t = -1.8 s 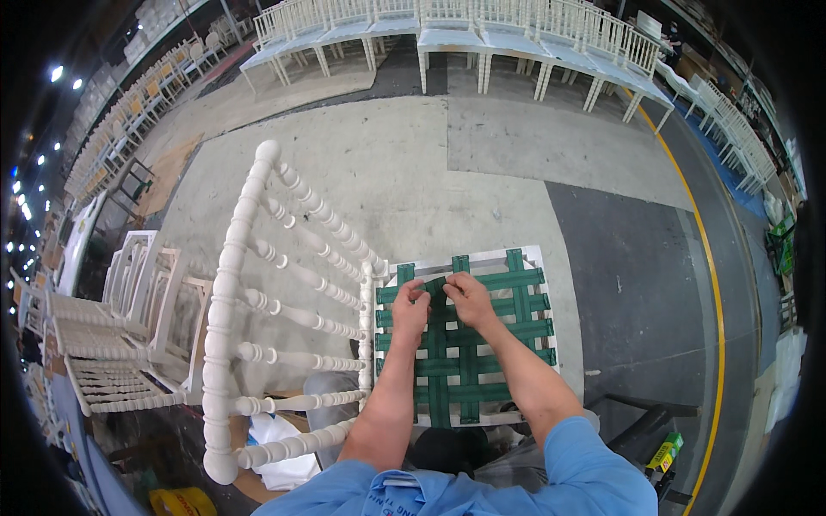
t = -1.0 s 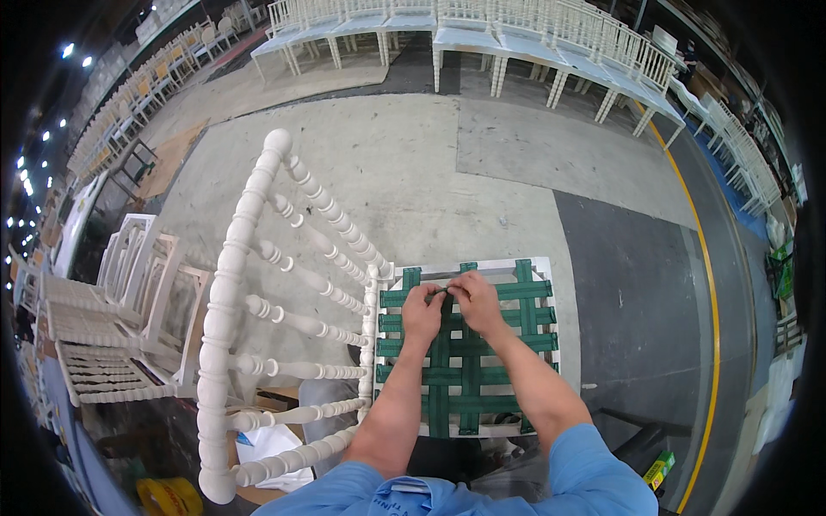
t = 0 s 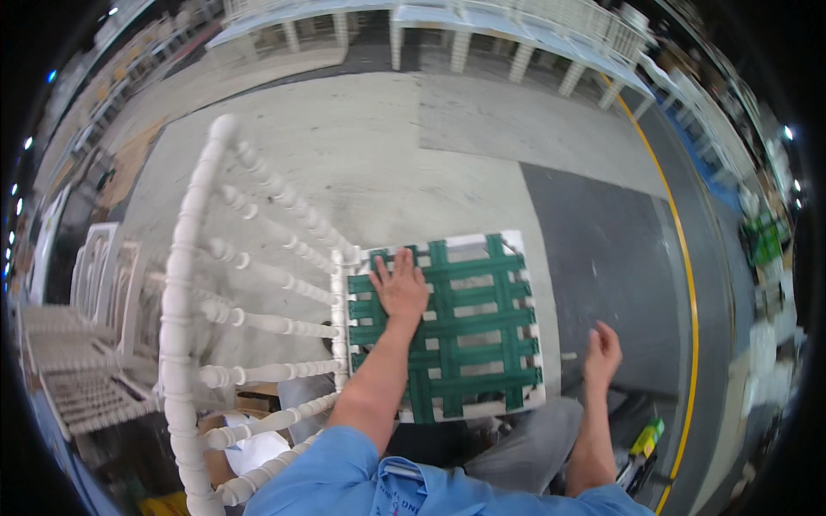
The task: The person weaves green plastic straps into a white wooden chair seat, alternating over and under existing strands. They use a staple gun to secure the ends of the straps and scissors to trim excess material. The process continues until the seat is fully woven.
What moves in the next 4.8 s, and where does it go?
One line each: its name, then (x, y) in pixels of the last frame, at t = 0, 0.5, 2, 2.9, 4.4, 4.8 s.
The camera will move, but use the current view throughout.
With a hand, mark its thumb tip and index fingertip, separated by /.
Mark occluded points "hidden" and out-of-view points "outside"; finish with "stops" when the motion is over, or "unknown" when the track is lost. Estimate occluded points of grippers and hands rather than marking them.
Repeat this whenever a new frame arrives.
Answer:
yellow pneumatic staple gun: hidden (588, 466) (429, 266) (422, 270) (607, 475) (602, 477)
long green webbing strap: (417, 316) (401, 314) (425, 302) (426, 315) (444, 409) (441, 398)
left hand: (415, 268)/(404, 247) (410, 264)/(402, 244) (409, 274)/(401, 252) (412, 303)/(407, 281) (434, 386)/(430, 386) (437, 384)/(436, 383)
right hand: (589, 334)/(593, 325) (584, 483)/(588, 484) (410, 245)/(417, 253) (404, 249)/(411, 255) (621, 453)/(609, 453) (620, 466)/(622, 466)

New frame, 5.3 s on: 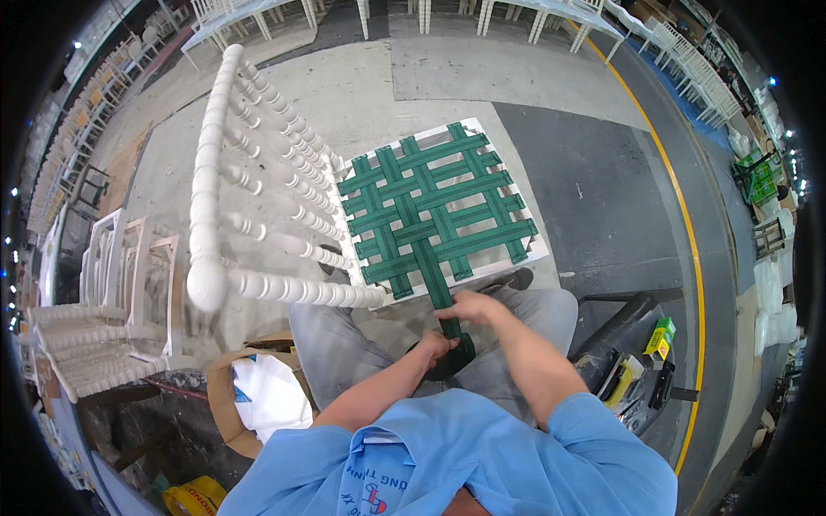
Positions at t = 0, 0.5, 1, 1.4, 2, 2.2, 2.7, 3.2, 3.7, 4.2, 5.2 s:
yellow pneumatic staple gun: (625, 379) (625, 379) (625, 379) (625, 379) (625, 379) (618, 385) (579, 336) (470, 293) (462, 296) (501, 297) (468, 290)
long green webbing strap: (447, 320) (429, 302) (423, 324) (419, 318) (451, 305) (447, 305) (434, 292) (443, 288) (443, 286) (443, 291) (427, 282)
left hand: (463, 337)/(456, 341) (426, 314)/(438, 319) (415, 292)/(425, 290) (413, 291)/(422, 290) (424, 267)/(431, 267) (422, 266)/(427, 267) (417, 272)/(429, 263) (419, 273)/(432, 264) (420, 272)/(433, 266) (442, 291)/(453, 300) (421, 255)/(433, 264)
right hand: (436, 312)/(443, 311) (422, 314)/(431, 309) (425, 312)/(435, 303) (433, 323)/(442, 310) (621, 381)/(629, 384) (614, 382)/(623, 384) (566, 322)/(566, 310) (448, 288)/(454, 290) (438, 292)/(448, 291) (483, 282)/(487, 284) (448, 283)/(454, 282)

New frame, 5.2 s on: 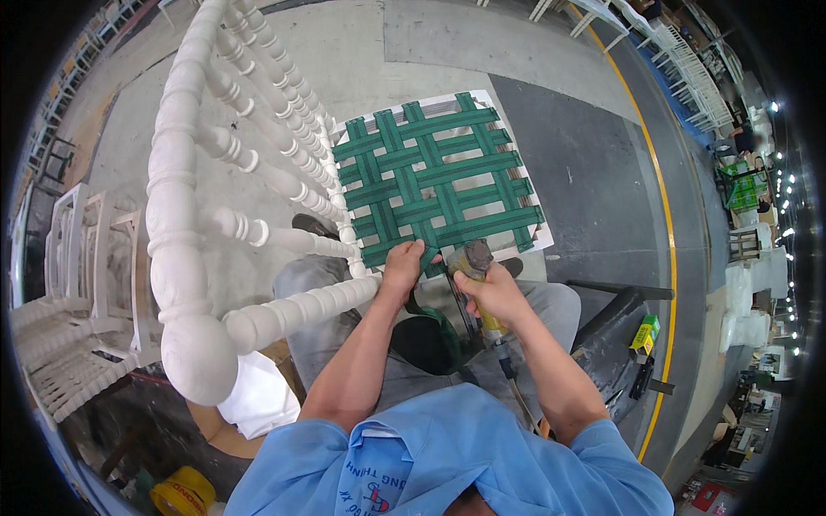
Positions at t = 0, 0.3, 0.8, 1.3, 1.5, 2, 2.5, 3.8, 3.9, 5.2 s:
yellow pneumatic staple gun: (476, 284) (470, 283) (479, 292) (613, 376) (604, 380) (609, 371) stops
red-handled scissors: (596, 418) (596, 418) (596, 418) (596, 418) (596, 418) (601, 406) (618, 390) (635, 380) (621, 399) (626, 394)
long green webbing strap: (426, 268) (427, 266) (430, 271) (421, 306) (419, 306) (411, 306) (391, 307) (438, 308) (444, 299) (464, 270)
left hand: (421, 238)/(432, 249) (422, 237)/(433, 248) (425, 235)/(437, 246) (431, 276)/(428, 265) (425, 272)/(429, 277) (401, 256)/(413, 269) (392, 281)/(399, 287) (435, 300)/(445, 287) (442, 292)/(452, 277) (459, 246)/(465, 239)
right hand: (455, 275)/(458, 273) (448, 278)/(452, 272) (459, 281)/(462, 279) (620, 354)/(612, 353) (617, 362)/(604, 363) (583, 411)/(601, 411) (602, 383)/(614, 376) (619, 372)/(634, 368) (613, 398)/(624, 398) (514, 235)/(516, 227)

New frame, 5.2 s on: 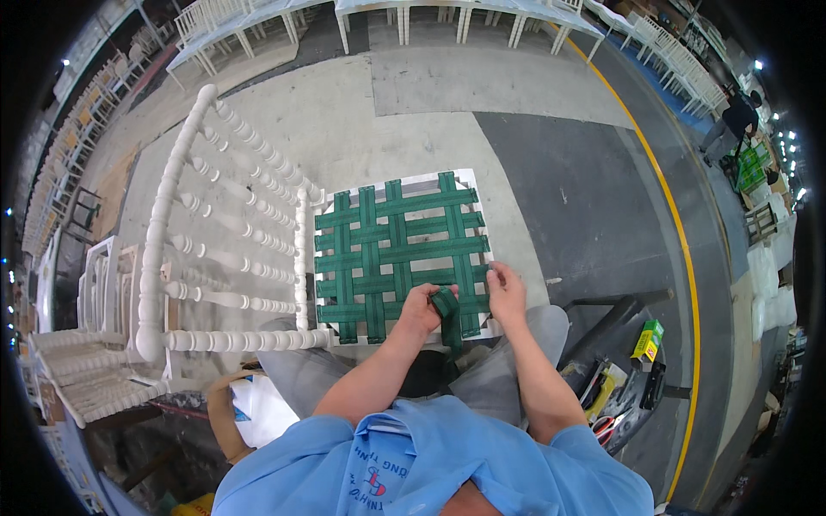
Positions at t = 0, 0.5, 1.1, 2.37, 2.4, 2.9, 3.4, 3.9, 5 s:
long green webbing strap: (445, 310) (453, 313) (438, 264) (434, 248) (438, 249) (439, 261) stops
left hand: (437, 289)/(445, 281) (443, 289)/(448, 281) (426, 260)/(428, 254) (429, 298)/(437, 307) (418, 289)/(427, 305) (333, 502)/(326, 497) (358, 508)/outside (362, 504)/outside (326, 248)/(371, 274)
right hand: (486, 273)/(490, 265) (441, 267)/(449, 279) (442, 236)/(443, 230) (440, 206)/(442, 210) (446, 211)/(447, 215) (455, 227)/(456, 230) stops

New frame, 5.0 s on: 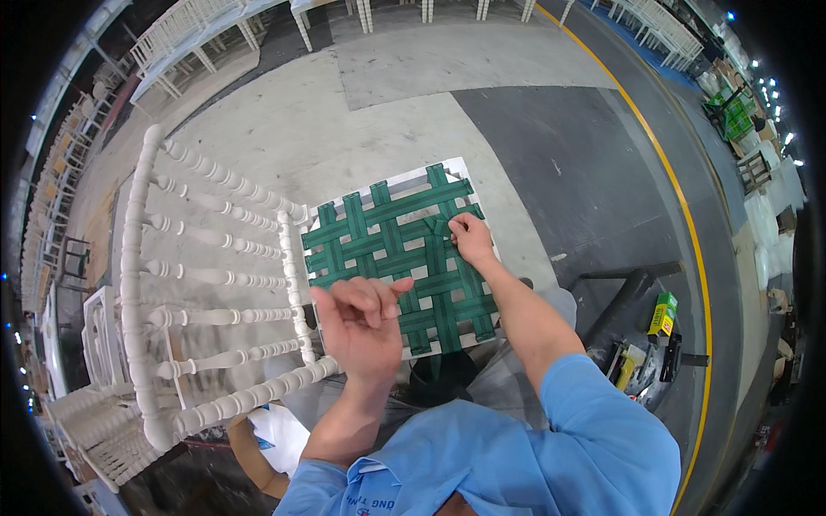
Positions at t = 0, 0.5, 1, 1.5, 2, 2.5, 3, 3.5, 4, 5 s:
long green webbing strap: (436, 263) (438, 261) (435, 260) (437, 261) (436, 261) (436, 250) (415, 238) (423, 227) (423, 220) (419, 215)
left hand: (309, 298)/(366, 319) (270, 351)/(342, 409) (196, 497)/outside (199, 445)/outside (220, 434)/outside (414, 241)/(443, 256) (408, 248)/(403, 221) (416, 217)/(413, 213) (412, 203)/(414, 209) (417, 203)/(404, 182)
right hand: (449, 221)/(450, 224) (448, 222)/(449, 224) (446, 222)/(447, 224) (450, 222)/(451, 224) (449, 223)/(451, 225) (450, 222)/(452, 223) (426, 227)/(430, 225) (429, 209)/(428, 207) (427, 202)/(426, 197) (408, 177)/(410, 176)

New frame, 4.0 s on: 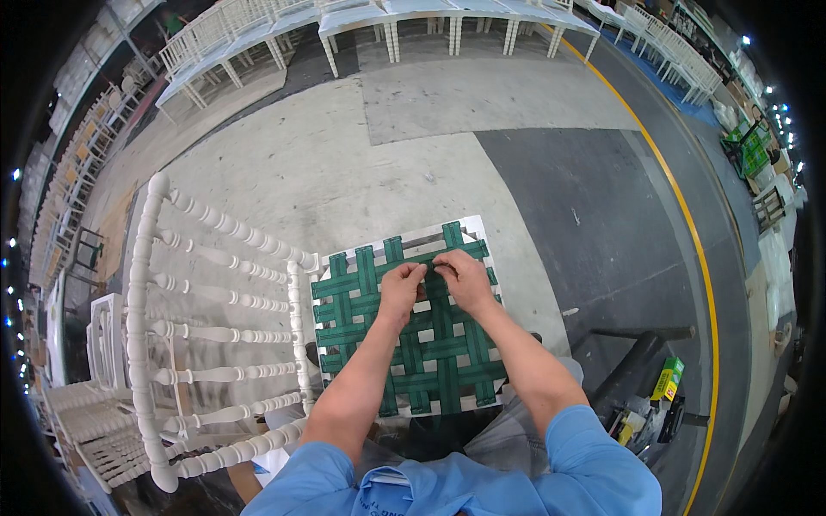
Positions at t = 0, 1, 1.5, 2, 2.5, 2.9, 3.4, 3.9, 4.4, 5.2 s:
yellow pneumatic staple gun: (629, 426) hidden hidden (621, 434) (600, 340) (440, 234) (432, 234) (423, 237) (428, 239) (640, 352)
long green webbing strap: (434, 284) (431, 273) (434, 304) (429, 305) (439, 294) (443, 296) (443, 296) (441, 297) (442, 298) (435, 356)
left hand: (424, 264)/(426, 270) (430, 261)/(419, 239) (430, 256)/(421, 235) (431, 248)/(421, 226) (432, 251)/(420, 229) (436, 251)/(425, 228) (432, 251)/(423, 229) (425, 251)/(420, 241) (424, 250)/(420, 243) (408, 280)/(417, 279)
right hand: (440, 267)/(439, 261) (423, 232)/(426, 231) (611, 311)/(608, 309) (615, 438)/(620, 437) (593, 323)/(598, 311) (431, 216)/(441, 224) (424, 221)/(433, 229) (416, 224)/(426, 233) (420, 227)/(429, 235) (642, 317)/(641, 321)

